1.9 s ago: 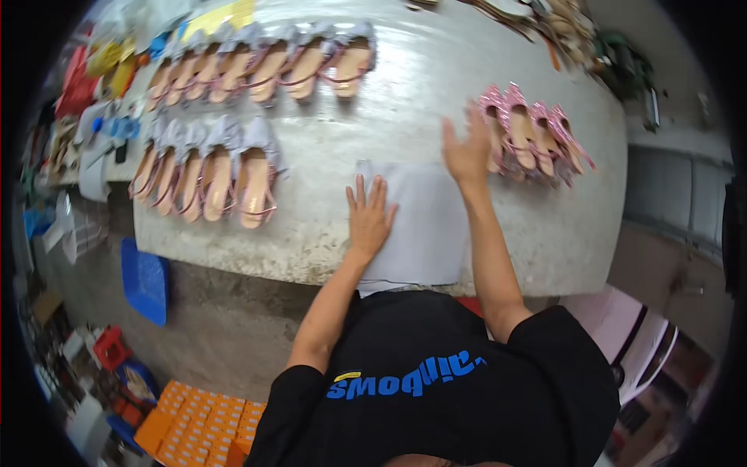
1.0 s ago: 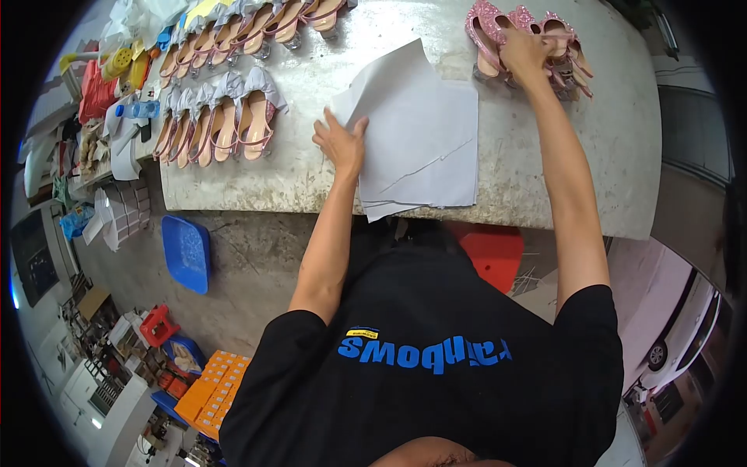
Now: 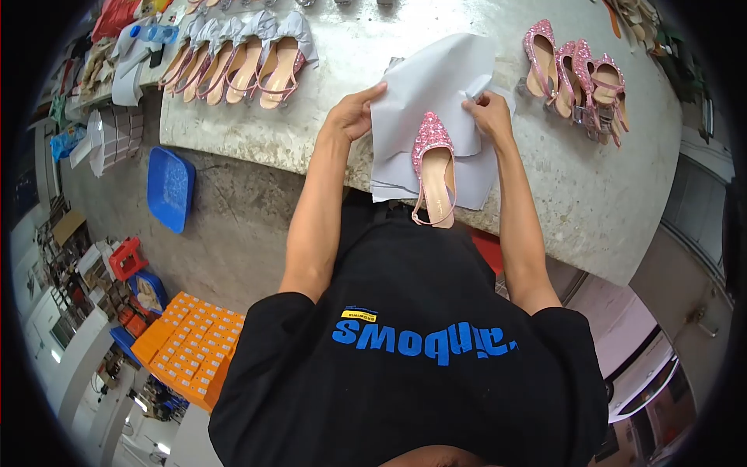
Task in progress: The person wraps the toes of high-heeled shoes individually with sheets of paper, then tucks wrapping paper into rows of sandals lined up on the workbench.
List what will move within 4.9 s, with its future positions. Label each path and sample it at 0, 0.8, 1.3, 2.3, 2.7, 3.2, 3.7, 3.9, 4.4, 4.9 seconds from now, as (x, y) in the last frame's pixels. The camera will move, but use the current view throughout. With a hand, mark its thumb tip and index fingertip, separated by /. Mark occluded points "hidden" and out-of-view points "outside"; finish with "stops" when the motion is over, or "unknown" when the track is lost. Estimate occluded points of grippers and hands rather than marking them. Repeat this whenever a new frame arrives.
pink glitter slingback shoe: (435, 169) (435, 169) (441, 192) (439, 169) (456, 18) outside stops
pink glitter slingback shoe: (540, 61) (540, 61) (540, 61) (540, 61) (540, 61) (540, 51) (482, 135) (457, 188) (437, 165) (437, 163)
sheet of white wrapping paper: (430, 93) (412, 94) (439, 137) (446, 121) outside outside stops
sheet of white wrapping paper: hidden hidden hidden hidden (447, 131) (447, 131) (440, 133) (446, 132) (433, 105) (421, 88)
left hand: (389, 100)/(390, 97) (373, 112)/(368, 104) (430, 171)/(450, 166) (439, 132)/(447, 102) (423, 93)/(409, 70) (424, 93)/(419, 78) (431, 101)/(431, 92) (430, 102)/(427, 96) (388, 93)/(377, 93) (384, 94)/(382, 89)
right hand: (465, 97)/(481, 93) (441, 94)/(449, 89) (462, 192)/(454, 184) (457, 143)/(458, 117) outside (525, 56)/(538, 56) (483, 194)/(483, 163) (460, 235)/(458, 213) (439, 192)/(457, 163) (469, 103)/(465, 94)

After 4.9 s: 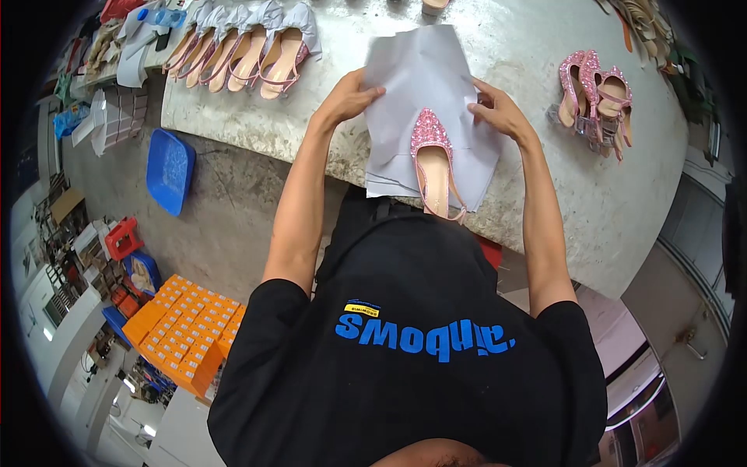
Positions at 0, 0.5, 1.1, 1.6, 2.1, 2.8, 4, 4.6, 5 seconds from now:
pink glitter slingback shoe: (433, 163) (436, 183) (435, 183) (433, 173) (430, 171) (322, 54) stops
pink glitter slingback shoe: (612, 93) (612, 93) (612, 93) (612, 93) (612, 93) (612, 93) (606, 96) (527, 190) (488, 195)
sheet of white wrapping paper: (423, 88) (443, 137) (431, 140) (433, 130) (436, 119) (338, 19) stops
sheet of white wrapping paper: hidden hidden hidden hidden hidden (469, 143) (469, 143) (469, 141) (484, 128)
left hand: (384, 91)/(383, 85) (408, 151)/(424, 148) (414, 178)/(418, 181) (425, 140)/(435, 112) (427, 119)/(431, 112) (273, 101)/(270, 78) (488, 143)/(479, 104) (481, 127)/(478, 112) (475, 113)/(473, 99)
right hand: (470, 106)/(467, 96) (444, 175)/(436, 165) (441, 166)/(443, 146) (438, 141)/(443, 121) (433, 151)/(457, 132) (365, 69)/(401, 47) (604, 87)/(607, 89) (547, 226)/(549, 209) (500, 228)/(505, 211)

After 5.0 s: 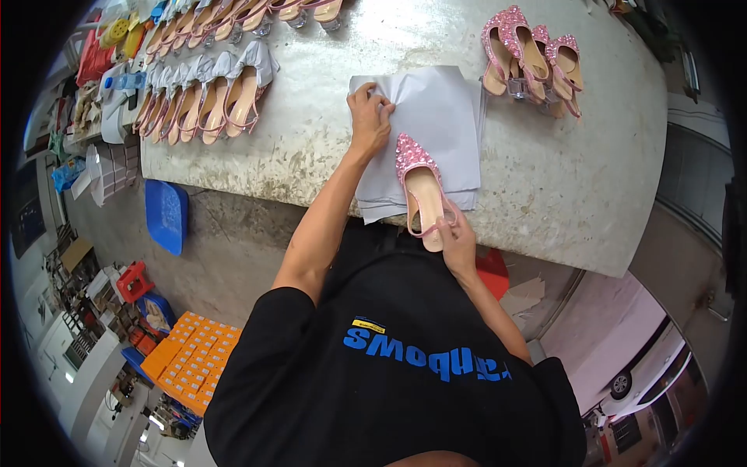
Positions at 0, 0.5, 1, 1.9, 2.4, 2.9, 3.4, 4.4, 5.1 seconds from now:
pink glitter slingback shoe: (421, 190) (418, 182) (418, 182) (417, 186) (431, 166) outside stops
pink glitter slingback shoe: (528, 49) (528, 49) (528, 49) (528, 49) (528, 49) (528, 49) (522, 37) (422, 193) (421, 211)
sheet of white wrapping paper: (426, 123) (410, 112) (404, 110) (414, 140) (428, 119) outside hidden hidden hidden
sheet of white wrapping paper: hidden hidden hidden hidden hidden (408, 131) (418, 138) (404, 124) (425, 162)
left hand: (393, 109)/(389, 96) (363, 116)/(351, 118) (351, 112)/(354, 117) (404, 156)/(409, 132) (396, 132)/(378, 101) (390, 128)/(378, 109) (387, 128)/(375, 112) (346, 121)/(339, 120) (411, 207)/(424, 198)
right hand: (440, 222)/(446, 203) (446, 117)/(469, 95) (455, 110)/(451, 114) (416, 170)/(414, 136) (441, 172)/(451, 144) outside (516, 58)/(522, 59) (428, 190)/(439, 181) (430, 211)/(414, 191)

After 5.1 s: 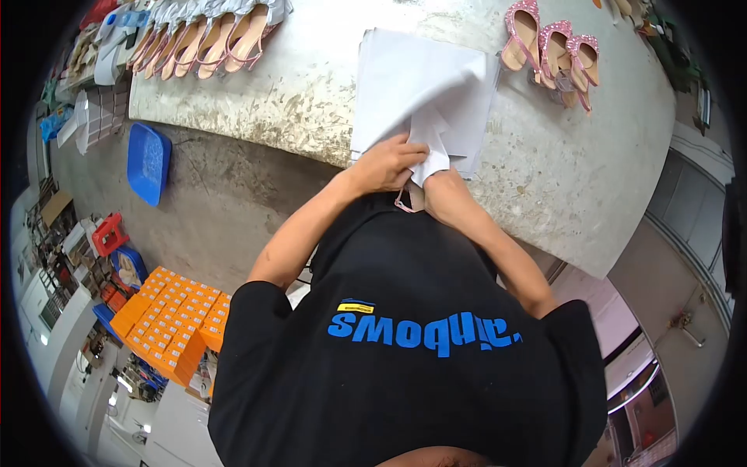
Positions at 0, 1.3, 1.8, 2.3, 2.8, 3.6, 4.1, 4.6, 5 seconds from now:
pink glitter slingback shoe: (418, 172) (421, 163) (484, 48) outside stops
pink glitter slingback shoe: (586, 60) (586, 60) (586, 60) (563, 63) (530, 71) (405, 147) (412, 156) (404, 147) (396, 144)
sheet of white wrapping paper: (434, 117) (428, 122) outside outside stops
sheet of white wrapping paper: hidden (406, 85) (411, 71) (412, 67) (408, 71) (396, 66) (398, 119) (405, 114) (396, 89)
left hand: (410, 164)/(426, 156) (425, 124)/(425, 106) (406, 92)/(406, 65) (390, 83)/(386, 58) (380, 60)/(349, 54) (356, 85)/(349, 87) (392, 154)/(413, 148) (397, 110)/(414, 84) (388, 112)/(385, 71)
right hand: (431, 169)/(417, 146) (427, 150)/(437, 130) (504, 31)/(508, 11) (553, 0)/(588, 8) (528, 121)/(528, 82) (442, 77)/(442, 71) (425, 122)/(423, 86) (412, 131)/(421, 108) (406, 115)/(424, 90)

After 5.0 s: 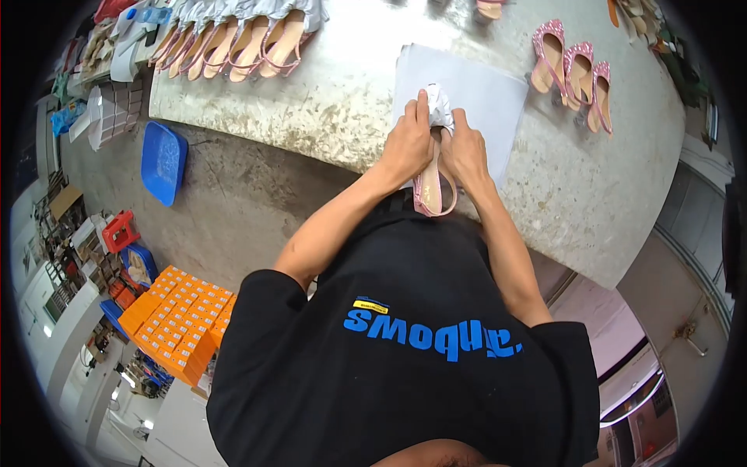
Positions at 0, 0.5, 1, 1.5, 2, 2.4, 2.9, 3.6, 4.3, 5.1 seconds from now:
pink glitter slingback shoe: (434, 161) (337, 40) (327, 36) stops
pink glitter slingback shoe: (549, 56) (549, 56) (550, 51) (509, 124) (452, 179) (452, 179) (455, 190) (452, 183) (463, 186) (368, 49)
sheet of white wrapping paper: (435, 107) (349, 5) outside stops
sheet of white wrapping paper: hidden (457, 101) (457, 101) (462, 118) (478, 118) (441, 109) (447, 158) (452, 161) (464, 140) (382, 12)
left hand: (428, 130)/(427, 89) (277, 67)/(259, 50) (438, 87)/(429, 62) (444, 89)/(440, 77) (429, 107)/(415, 93) (401, 115)/(401, 109) (430, 209)/(439, 200) (435, 145)/(443, 129) (449, 141)/(439, 109) (447, 128)/(431, 88)
right hand: (445, 133)/(460, 110) (350, 45)/(359, 27) (536, 70)/(546, 69) (498, 176)/(502, 147) (487, 140)/(514, 128) (488, 118)/(481, 113) (464, 163)/(464, 132) (455, 160)/(463, 156) (472, 187)/(481, 165) (456, 40)/(493, 30)

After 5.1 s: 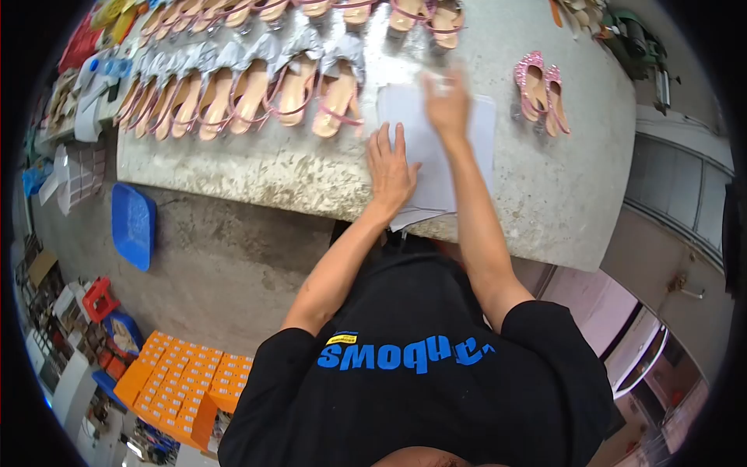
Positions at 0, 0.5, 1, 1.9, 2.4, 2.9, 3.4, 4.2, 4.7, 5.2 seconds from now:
pink glitter slingback shoe: (532, 86) (530, 87) (451, 209) (449, 214) (455, 223) (442, 216) (491, 224) (384, 101) stops
pink glitter slingback shoe: (556, 100) (556, 100) (556, 100) (556, 100) (556, 100) (556, 100) (556, 100) (556, 100) (558, 125) (477, 216)
sheet of white wrapping paper: (434, 152) (442, 151) (443, 146) (450, 145) (451, 192) (451, 182) (496, 184) (385, 59) stops
sheet of white wrapping paper: hidden hidden hidden hidden hidden hidden (439, 148) (471, 158) (474, 157) (478, 151)
stack of white paper sheets: (435, 155) (435, 155) (435, 155) (435, 155) (435, 155) (435, 155) (437, 151) (469, 161) stops
left hand: (420, 162)/(401, 127) (430, 165)/(431, 127) (443, 131)/(435, 119) (412, 153)/(410, 145) (443, 238)/(466, 234) (447, 184)/(459, 165) (393, 147)/(359, 138) (448, 162)/(441, 126) (451, 155)/(456, 130) (462, 143)/(451, 134)
right hand: (421, 78)/(454, 61) (526, 100)/(528, 94) (442, 245)/(447, 223) (486, 155)/(479, 156) (473, 200)/(480, 171) (454, 202)/(458, 180) (512, 211)/(517, 189) (475, 82)/(505, 67) (552, 155)/(567, 135) (465, 253)/(473, 232)

